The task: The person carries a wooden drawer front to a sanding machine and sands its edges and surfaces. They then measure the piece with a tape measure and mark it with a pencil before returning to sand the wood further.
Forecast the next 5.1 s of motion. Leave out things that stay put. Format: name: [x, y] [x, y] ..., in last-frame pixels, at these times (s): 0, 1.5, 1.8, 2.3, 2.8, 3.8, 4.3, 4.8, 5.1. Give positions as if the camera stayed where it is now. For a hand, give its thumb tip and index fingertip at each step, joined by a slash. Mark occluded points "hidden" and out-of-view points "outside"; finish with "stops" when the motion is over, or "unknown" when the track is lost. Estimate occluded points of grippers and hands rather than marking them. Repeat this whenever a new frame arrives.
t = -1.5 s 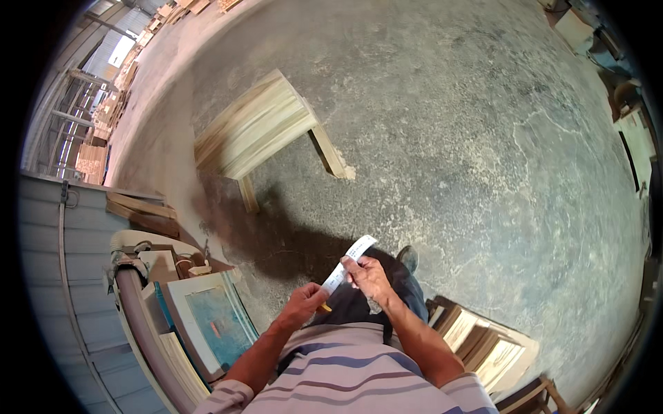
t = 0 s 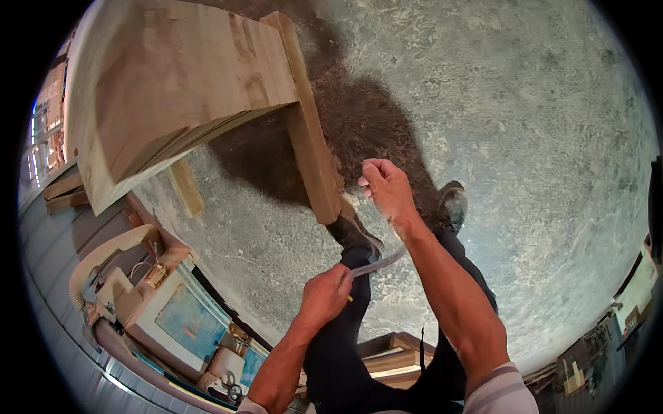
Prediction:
white paper label strip with yellow tape: [375, 266] [362, 231] [362, 230] [365, 234] stops
left hand: [351, 279]/[346, 277] [338, 243]/[337, 238] [338, 237]/[336, 233] [339, 237]/[337, 233] stops
right hand: [369, 166]/[363, 168] [291, 123]/[292, 103] [288, 124]/[291, 102] [283, 125]/[284, 102] [280, 126]/[278, 103] [272, 129]/[269, 102] [265, 133]/[262, 104] [261, 139]/[254, 109] [258, 140]/[251, 108]

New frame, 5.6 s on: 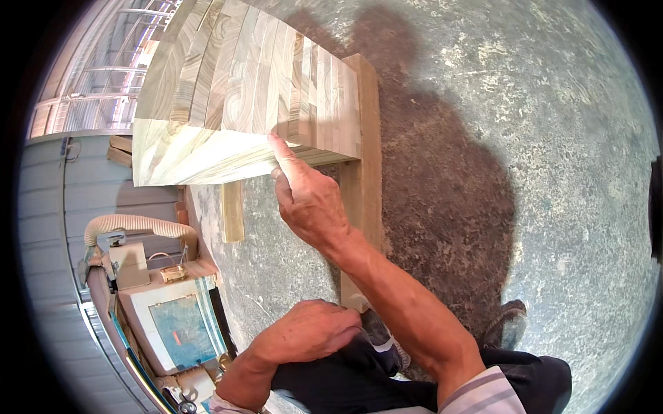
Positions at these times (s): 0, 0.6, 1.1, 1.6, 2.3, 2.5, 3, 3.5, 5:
white paper label strip with yellow tape: [385, 345] [385, 340] [381, 335] [365, 311] [372, 332] [374, 328] [344, 251] [269, 226] [280, 229]
left hand: [355, 335]/[352, 329] [355, 333]/[347, 327] [354, 335]/[355, 325] [353, 334]/[355, 325] [356, 329]/[351, 324] [357, 329]/[350, 323] [302, 268]/[299, 261] [237, 251]/[245, 243] [249, 244]/[254, 232]
right hand: [283, 181]/[281, 134] [270, 175]/[266, 132] [262, 182]/[249, 122] [249, 183]/[231, 120] [224, 166]/[200, 113] [217, 161]/[195, 109] [251, 191]/[249, 176] [308, 199]/[311, 198] [289, 229]/[294, 234]

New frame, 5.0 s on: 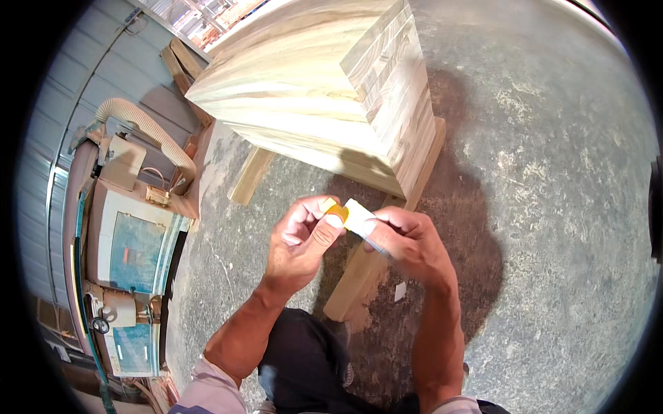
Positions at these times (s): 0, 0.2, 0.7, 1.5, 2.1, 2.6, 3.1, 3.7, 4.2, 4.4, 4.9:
white paper label strip with yellow tape: [363, 221] [362, 225] [370, 199] [493, 43] [452, 3] [493, 27] [424, 25] [410, 32] [416, 40] stops
carved wooden drawer front with dark streak: [285, 52] [285, 52] [285, 52] [285, 52] [275, 35] [274, 33] [255, 25] [263, 37] [281, 45] [289, 48] [287, 46]
left hand: [334, 219]/[337, 212] [332, 217]/[334, 217] [293, 197]/[293, 188] [357, 108]/[358, 49] [351, 95]/[356, 77] [333, 89]/[338, 56] [319, 70]/[323, 29] [354, 97]/[350, 50] [279, 107]/[263, 65] [270, 98]/[253, 70] [279, 95]/[260, 67]
right hand: [371, 226]/[365, 231] [367, 225]/[363, 232] [344, 271]/[351, 252] [487, 33]/[469, 36] outside/[430, 13] [484, 22]/[476, 31] [403, 21]/[401, 43] [419, 26]/[406, 49] [356, 113]/[395, 74] [332, 112]/[353, 61] [352, 98]/[367, 56]

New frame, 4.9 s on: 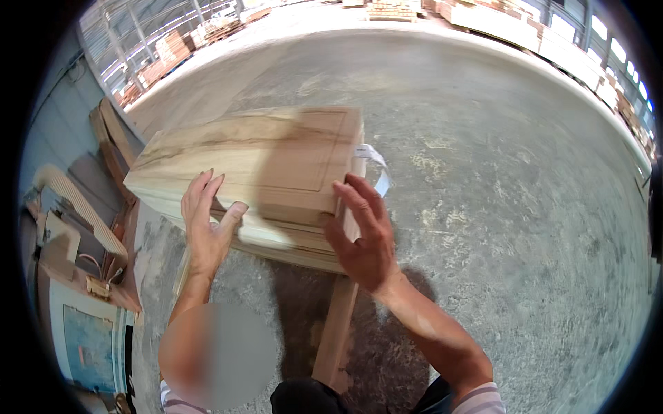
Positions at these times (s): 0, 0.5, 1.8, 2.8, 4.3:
carved wooden drawer front with dark streak: [249, 158] [195, 173] [103, 170] stops
left hand: [242, 209]/[221, 178] [200, 212]/[176, 198] [474, 346]/[478, 334] [136, 267]/[133, 272] [126, 282]/[129, 287]
right hand: [326, 223]/[339, 186] [349, 214]/[358, 181] [402, 373]/[400, 364] [396, 254]/[394, 264] [403, 381]/[403, 393]

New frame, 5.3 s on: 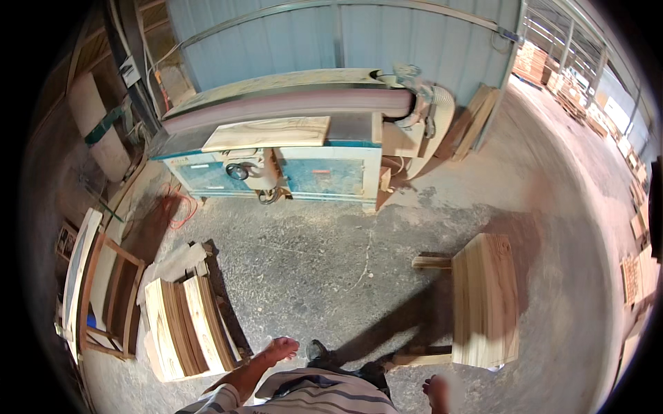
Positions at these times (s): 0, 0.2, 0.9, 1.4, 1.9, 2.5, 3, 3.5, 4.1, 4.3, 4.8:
left hand: [298, 345]/[297, 345] [267, 342]/[270, 345] [248, 345]/[248, 348] [224, 314]/[227, 315] [201, 217]/[203, 225] [207, 170]/[202, 173] [209, 159]/[205, 163] [209, 150]/[210, 157] [202, 143]/[209, 143] stops
right hand: [435, 378]/[432, 376] [416, 369]/[413, 370] [373, 294]/[372, 299] [344, 219]/[343, 225] [348, 183]/[351, 188] [345, 153]/[350, 156] [343, 153]/[347, 159] [342, 150]/[342, 160] [360, 134]/[360, 137] [358, 135]/[357, 137] [371, 144]/[375, 149]

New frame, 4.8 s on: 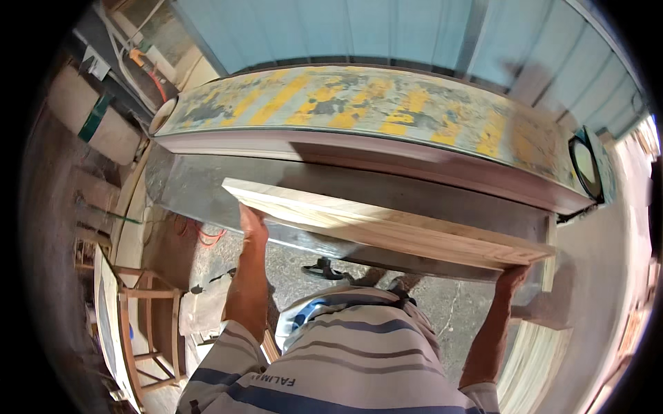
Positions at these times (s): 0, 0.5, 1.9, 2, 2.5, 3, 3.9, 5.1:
carved wooden drawer front: [383, 228] [388, 230] [407, 230] [407, 227] [410, 215] [386, 207] [434, 213] [422, 207]
left hand: [239, 200]/[250, 192] [240, 211]/[246, 211] [266, 234]/[256, 231] [268, 232]/[258, 229] [273, 219]/[260, 215] [234, 212]/[236, 215] [366, 175]/[360, 175] [360, 178]/[350, 175]
right hand: [529, 264]/[523, 253] [529, 259]/[522, 250] [506, 266]/[508, 264] [508, 262]/[509, 260] [512, 245]/[510, 245] [479, 234]/[479, 237] [501, 235]/[500, 238] [482, 233]/[482, 235]

